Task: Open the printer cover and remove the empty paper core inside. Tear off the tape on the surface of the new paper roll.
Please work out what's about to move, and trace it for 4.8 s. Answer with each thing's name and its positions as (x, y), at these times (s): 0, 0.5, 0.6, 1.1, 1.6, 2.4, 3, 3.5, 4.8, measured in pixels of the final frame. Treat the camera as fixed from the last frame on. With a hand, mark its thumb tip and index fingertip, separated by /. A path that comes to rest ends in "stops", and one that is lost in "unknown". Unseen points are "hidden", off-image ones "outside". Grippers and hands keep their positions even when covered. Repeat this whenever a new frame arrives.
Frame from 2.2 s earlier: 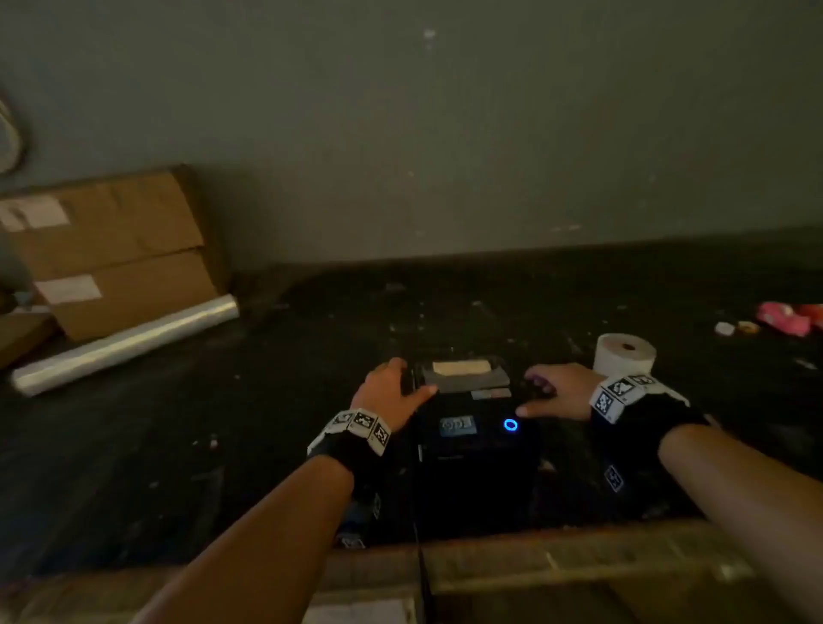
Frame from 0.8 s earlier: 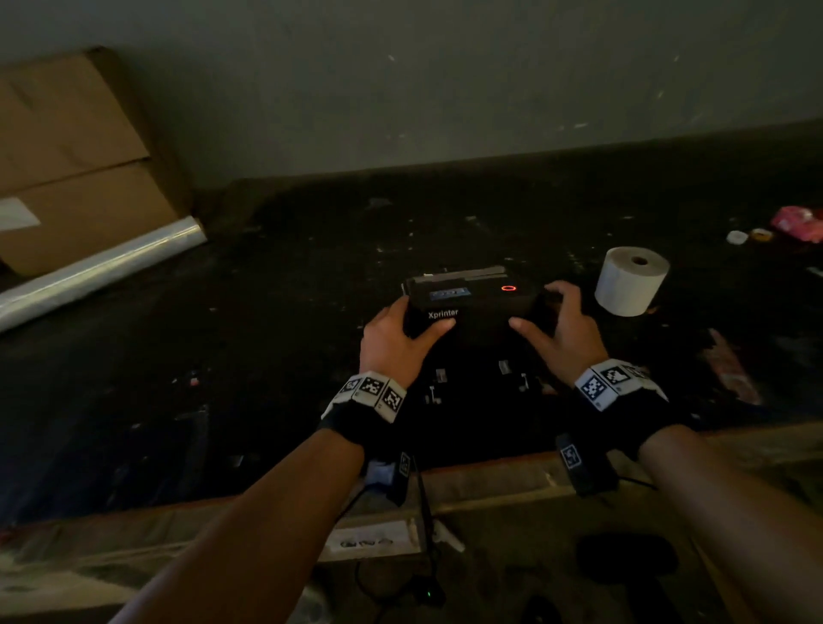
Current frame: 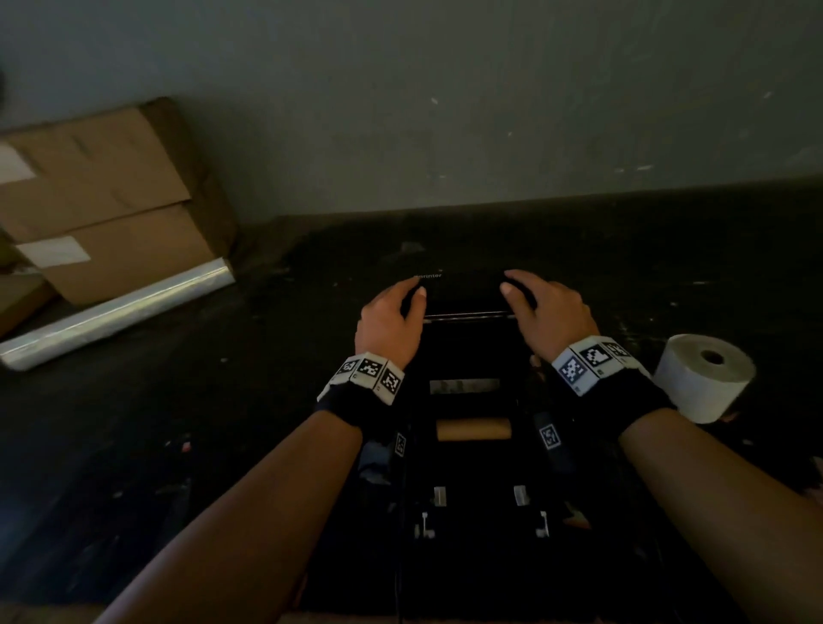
brown cardboard paper core: (473, 428) (473, 428) (473, 428) (473, 403) (615, 420) (756, 409) (710, 389) (643, 425) (653, 459)
black roll spindle with flange: (516, 428) (516, 428) (516, 428) (517, 400) (686, 427) (816, 424) (756, 391) (821, 443) hidden
black spindle end plate: hidden hidden hidden (431, 403) (545, 400) hidden hidden hidden hidden
left hand: (421, 288)/(417, 273) (431, 408)/(421, 394) (435, 429)/(429, 409) (434, 406)/(435, 382) (556, 410)/(565, 405) (619, 432)/(601, 425) (697, 375)/(678, 370) (634, 441)/(613, 437) (674, 344)/(677, 347)
right hand: (506, 283)/(506, 270) (528, 414)/(534, 398) (516, 435)/(520, 413) (525, 411)/(509, 376) (691, 421)/(674, 408) outside/(812, 403) (774, 382)/(748, 379) outside/(822, 432) (677, 368)/(692, 335)

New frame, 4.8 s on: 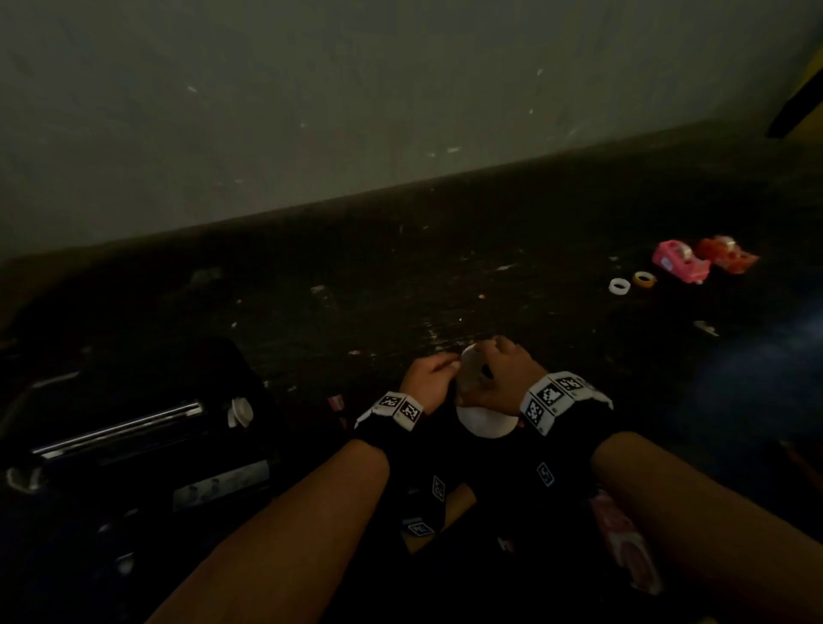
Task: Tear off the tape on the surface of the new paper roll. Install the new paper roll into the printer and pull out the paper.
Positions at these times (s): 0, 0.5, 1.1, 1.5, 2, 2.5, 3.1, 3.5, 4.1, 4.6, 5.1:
white paper roll: (486, 396) (490, 375) (492, 368) (486, 373) (484, 377) (485, 374) (479, 384) (464, 396) (466, 399) (466, 405) (439, 391)
small white tape strip: hidden hidden hidden hidden hidden hidden (526, 347) (554, 380) (572, 441) stops
left hand: (457, 364)/(466, 362) (459, 362)/(446, 368) (480, 349)/(460, 338) (480, 351)/(449, 340) (479, 352)/(454, 345) (482, 352)/(460, 342) (474, 365)/(454, 351) (462, 375)/(439, 359) (468, 384)/(437, 360) (469, 399)/(438, 369) (433, 394)/(408, 351)
right hand: (457, 396)/(477, 346) (484, 346)/(516, 325) (520, 337)/(521, 318) (505, 355)/(500, 341) (499, 375)/(494, 368) (513, 352)/(507, 356) (543, 338)/(538, 338) (563, 371)/(560, 375) (577, 454)/(573, 442) (552, 474)/(554, 474) (571, 435)/(567, 421)

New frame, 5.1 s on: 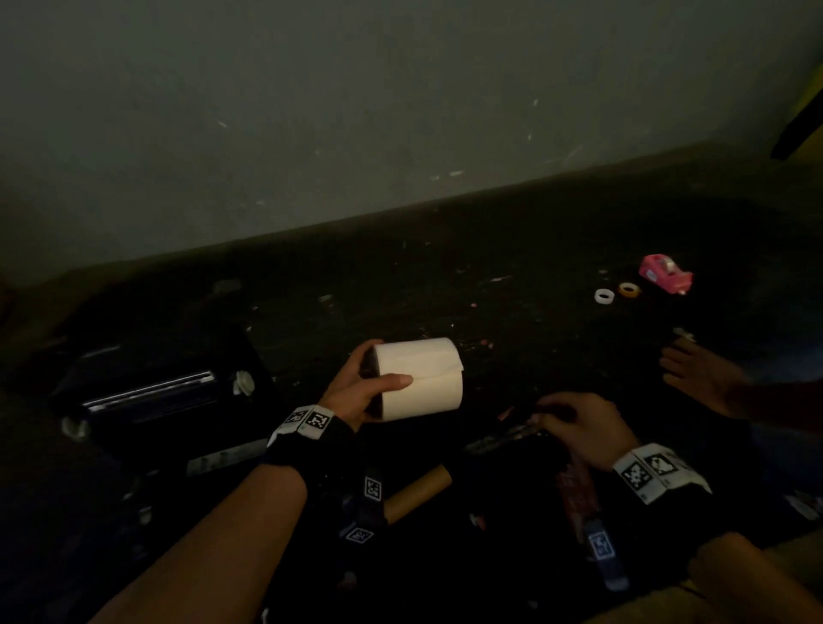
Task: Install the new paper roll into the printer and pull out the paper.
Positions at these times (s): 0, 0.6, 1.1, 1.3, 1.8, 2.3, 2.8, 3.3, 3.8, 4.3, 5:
white paper roll: (417, 378) (353, 380) (290, 441) (298, 481) (300, 555) (426, 476) (481, 420) (475, 415) (480, 427) (435, 385) (222, 470)
black roll spindle with flange: (527, 431) (490, 360) (454, 430) (395, 470) (396, 586) hidden hidden hidden hidden hidden hidden
black spindle end plate: hidden hidden hidden hidden hidden hidden hidden hidden (373, 454) (363, 380) (165, 454)
left hand: (409, 379)/(391, 344) (336, 394)/(322, 338) (253, 461)/(261, 381) (259, 505)/(270, 406) (248, 581)/(272, 463) (389, 483)/(380, 408) (374, 493)/(363, 442) (385, 486)/(366, 468) (384, 473)/(381, 456) (350, 387)/(352, 373) (164, 478)/(176, 410)
right hand: (533, 419)/(532, 409) (507, 351)/(508, 336) (472, 426)/(470, 391) (402, 478)/(404, 439) (350, 520)/(378, 446) (443, 452)/(466, 405) (496, 390)/(500, 390) (489, 386)/(488, 386) (495, 394)/(492, 394) (455, 359)/(455, 356) (199, 465)/(281, 378)

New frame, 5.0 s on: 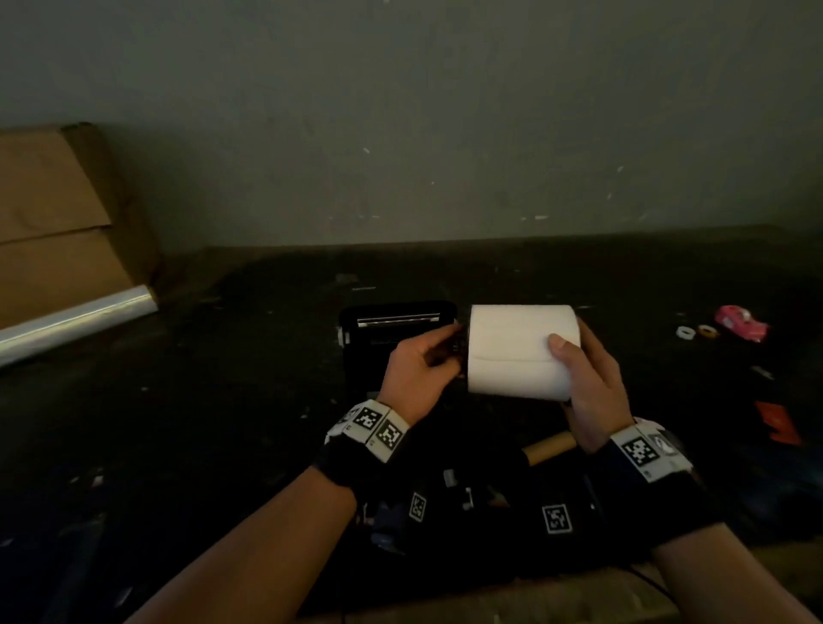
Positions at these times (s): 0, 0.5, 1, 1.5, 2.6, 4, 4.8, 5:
white paper roll: (522, 351) (430, 388) (408, 390) (392, 398) (408, 418) (412, 432) stops
black roll spindle with flange: hidden hidden (451, 383) (437, 394) (448, 416) (453, 431) stops
black spindle end plate: (455, 347) (371, 385) (354, 396) (342, 398) (365, 419) (370, 433) stops
left hand: (457, 361)/(463, 321) (410, 398)/(408, 357) (391, 410)/(380, 363) (376, 416)/(361, 366) (391, 437)/(366, 379) (398, 463)/(374, 399) stops
right hand: (545, 332)/(554, 305) (447, 367)/(460, 332) (450, 369)/(445, 351) (433, 381)/(427, 386) (445, 416)/(445, 412) (453, 433)/(455, 420) (457, 435)/(460, 433) (458, 431)/(458, 430)

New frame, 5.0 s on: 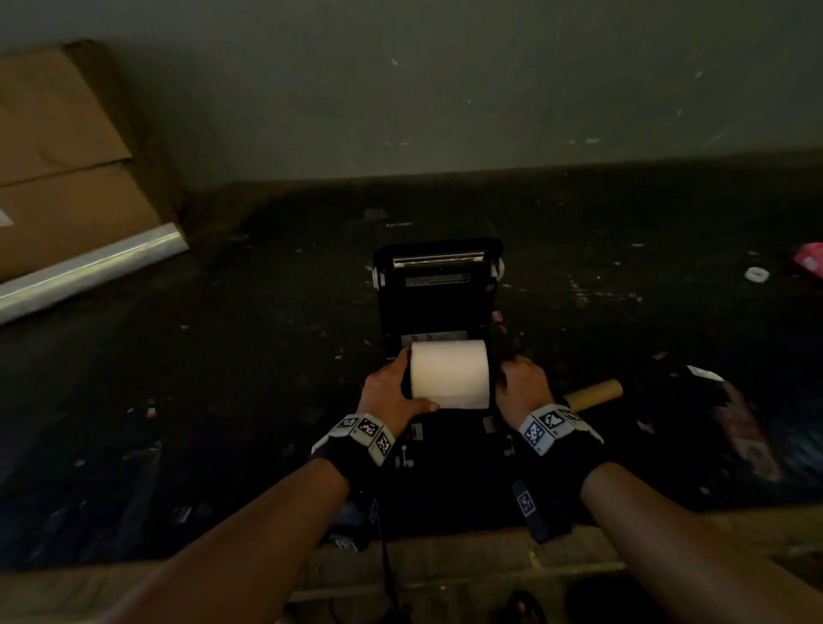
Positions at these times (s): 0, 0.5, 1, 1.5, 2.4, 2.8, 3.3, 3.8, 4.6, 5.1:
left hand: (435, 403)/(409, 343) (437, 402)/(410, 341) (439, 397)/(410, 337) (437, 398)/(411, 338) (435, 405)/(415, 355) (427, 392)/(411, 387) (427, 404)/(417, 404) (425, 413)/(410, 415) (427, 410)/(411, 412) (424, 417)/(406, 407)
right hand: (499, 378)/(499, 376) (503, 378)/(502, 378) (498, 369)/(497, 368) (490, 372)/(493, 360) (493, 386)/(490, 371) (470, 387)/(504, 411) (480, 402)/(487, 399) (480, 408)/(486, 415) (480, 413)/(487, 409) (481, 412)/(487, 408)

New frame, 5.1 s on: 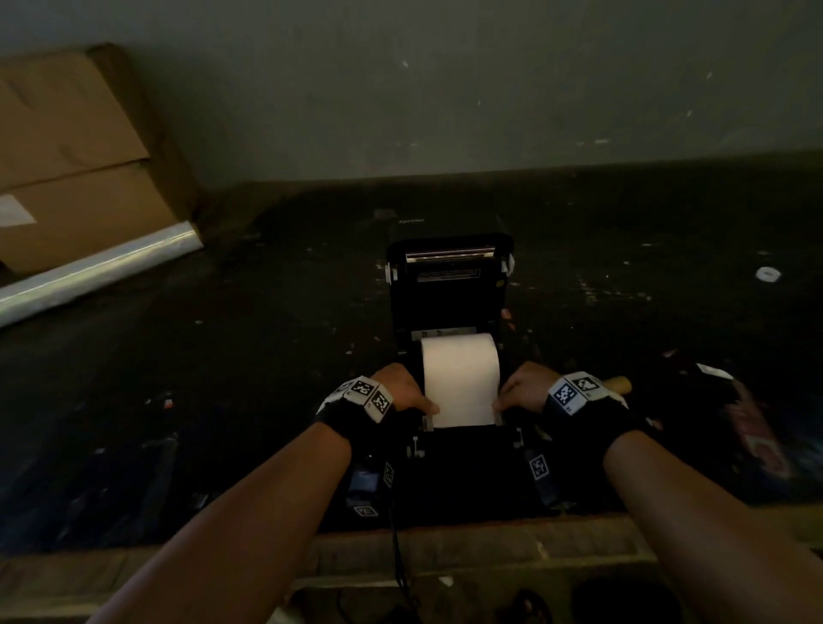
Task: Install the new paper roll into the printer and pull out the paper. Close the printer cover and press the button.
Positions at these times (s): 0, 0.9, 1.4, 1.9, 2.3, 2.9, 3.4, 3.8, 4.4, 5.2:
black printer cover: (450, 270) (450, 270) (450, 270) (450, 270) (450, 270) (450, 270) (450, 270) (450, 270) (447, 265) (467, 331)
white paper roll: (460, 368) (460, 368) (460, 368) (461, 366) (461, 365) (459, 364) (460, 362) (459, 364) (458, 386) (458, 386)
left hand: (434, 410)/(416, 400) (437, 405)/(419, 392) (435, 412)/(416, 401) (452, 423)/(440, 403) (451, 441)/(443, 424) (451, 443)/(448, 440) (464, 482)/(465, 477) (471, 481)/(464, 465) (396, 200)/(374, 209) (422, 337)/(404, 310)
right hand: (490, 405)/(496, 402) (491, 408)/(495, 403) (488, 404)/(499, 402) (483, 432)/(481, 424) (486, 434)/(483, 430) (486, 447)/(487, 443) (501, 481)/(497, 480) (501, 468)/(508, 469) (496, 203)/(506, 195) (513, 355)/(534, 298)

